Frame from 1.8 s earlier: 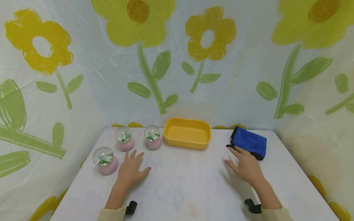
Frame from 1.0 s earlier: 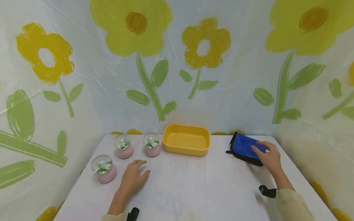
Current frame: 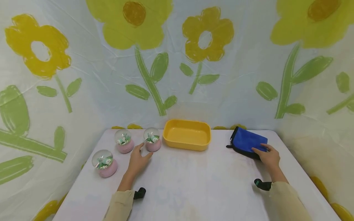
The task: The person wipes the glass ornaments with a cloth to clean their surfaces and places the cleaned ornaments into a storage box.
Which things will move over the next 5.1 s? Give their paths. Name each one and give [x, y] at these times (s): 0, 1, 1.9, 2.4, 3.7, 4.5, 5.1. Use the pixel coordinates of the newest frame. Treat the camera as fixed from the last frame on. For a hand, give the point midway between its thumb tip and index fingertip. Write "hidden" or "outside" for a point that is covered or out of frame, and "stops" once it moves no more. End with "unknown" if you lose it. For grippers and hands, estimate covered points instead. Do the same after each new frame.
glass snow globe with pink base: [152, 139] [152, 139] [149, 139] [152, 143] [171, 156] [174, 160] [176, 162]
blue cloth with black trim: [248, 142] [247, 139] [233, 145] [228, 145] [190, 155] [192, 162] [192, 166]
left hand: [154, 148] [159, 143] [152, 142] [155, 146] [173, 157] [175, 161] [178, 162]
right hand: [263, 147] [260, 135] [244, 135] [239, 137] [191, 148] [195, 157] [191, 157]

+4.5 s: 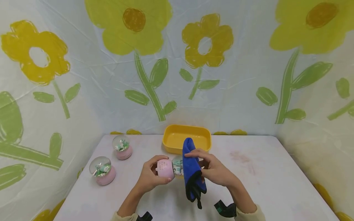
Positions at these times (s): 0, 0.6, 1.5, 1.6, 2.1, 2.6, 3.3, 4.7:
glass snow globe with pink base: [173, 167] [175, 169] [179, 168] [179, 164] [176, 164] [179, 169] [176, 169] [182, 169]
blue cloth with black trim: [192, 169] [192, 173] [191, 172] [192, 169] [193, 169] [192, 179] [190, 171] [197, 172]
left hand: [175, 168] [177, 169] [181, 168] [181, 166] [180, 166] [181, 170] [180, 168] [185, 169]
right hand: [195, 164] [191, 164] [192, 161] [193, 160] [194, 161] [198, 158] [189, 170] [197, 163]

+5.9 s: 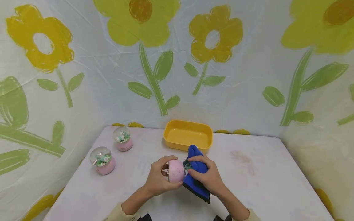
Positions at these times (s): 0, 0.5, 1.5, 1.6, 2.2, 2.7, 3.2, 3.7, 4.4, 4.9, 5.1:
glass snow globe with pink base: [181, 170] [179, 169] [177, 168] [177, 164] [174, 169] [179, 167] [181, 163] [178, 167] [176, 168] [181, 164] [182, 160]
blue cloth with black trim: [196, 174] [193, 173] [192, 175] [191, 172] [186, 175] [194, 171] [194, 172] [193, 172] [192, 178] [198, 170] [197, 170]
left hand: [186, 172] [182, 169] [180, 166] [180, 163] [179, 166] [183, 163] [186, 165] [182, 163] [185, 170] [185, 161] [186, 162]
right hand: [194, 166] [188, 163] [196, 160] [195, 159] [181, 177] [198, 159] [194, 159] [196, 160] [188, 166] [203, 157] [202, 154]

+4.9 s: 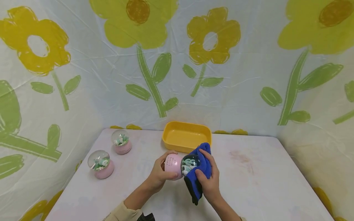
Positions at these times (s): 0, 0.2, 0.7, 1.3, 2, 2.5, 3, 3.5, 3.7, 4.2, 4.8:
glass snow globe with pink base: [181, 166] [182, 162] [178, 173] [180, 165] [177, 175] [183, 167] [184, 158] [178, 168] [177, 168] [180, 162] [183, 157]
blue cloth with black trim: [198, 171] [197, 171] [196, 183] [194, 173] [197, 184] [197, 175] [197, 171] [192, 177] [193, 177] [193, 173] [195, 171]
left hand: [185, 163] [186, 164] [183, 175] [183, 166] [183, 172] [187, 170] [186, 159] [182, 164] [181, 163] [183, 162] [183, 155]
right hand: [203, 158] [202, 155] [190, 168] [198, 157] [195, 170] [198, 162] [203, 154] [191, 167] [196, 161] [196, 158] [203, 156]

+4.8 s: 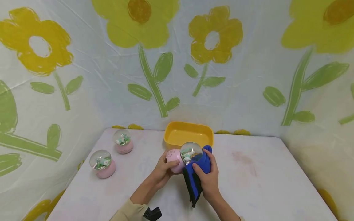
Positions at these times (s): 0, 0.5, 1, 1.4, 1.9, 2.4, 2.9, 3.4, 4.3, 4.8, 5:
glass snow globe with pink base: [184, 157] [185, 158] [181, 164] [178, 163] [177, 157] [181, 162] [180, 162] [181, 165] [182, 168] [179, 169] [180, 171]
blue cloth with black trim: [197, 172] [198, 172] [195, 172] [193, 171] [203, 166] [195, 175] [196, 173] [196, 176] [198, 182] [196, 176] [196, 176]
left hand: [184, 156] [186, 161] [188, 163] [185, 161] [179, 156] [182, 165] [183, 166] [184, 168] [188, 174] [184, 165] [184, 166]
right hand: [205, 156] [205, 156] [196, 161] [196, 159] [212, 153] [198, 159] [198, 159] [197, 162] [199, 161] [193, 172] [194, 172]

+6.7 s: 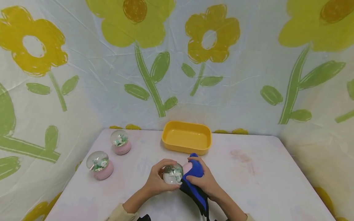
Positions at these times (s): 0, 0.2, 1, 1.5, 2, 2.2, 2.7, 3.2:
blue cloth with black trim: [195, 182] [193, 178] [196, 184] [188, 177] [195, 188] [195, 183] [195, 177] [198, 187]
left hand: [184, 175] [182, 167] [185, 177] [180, 167] [185, 178] [185, 177] [184, 168] [190, 179]
right hand: [193, 167] [191, 170] [195, 163] [187, 180] [195, 163] [196, 165] [193, 179] [199, 162]

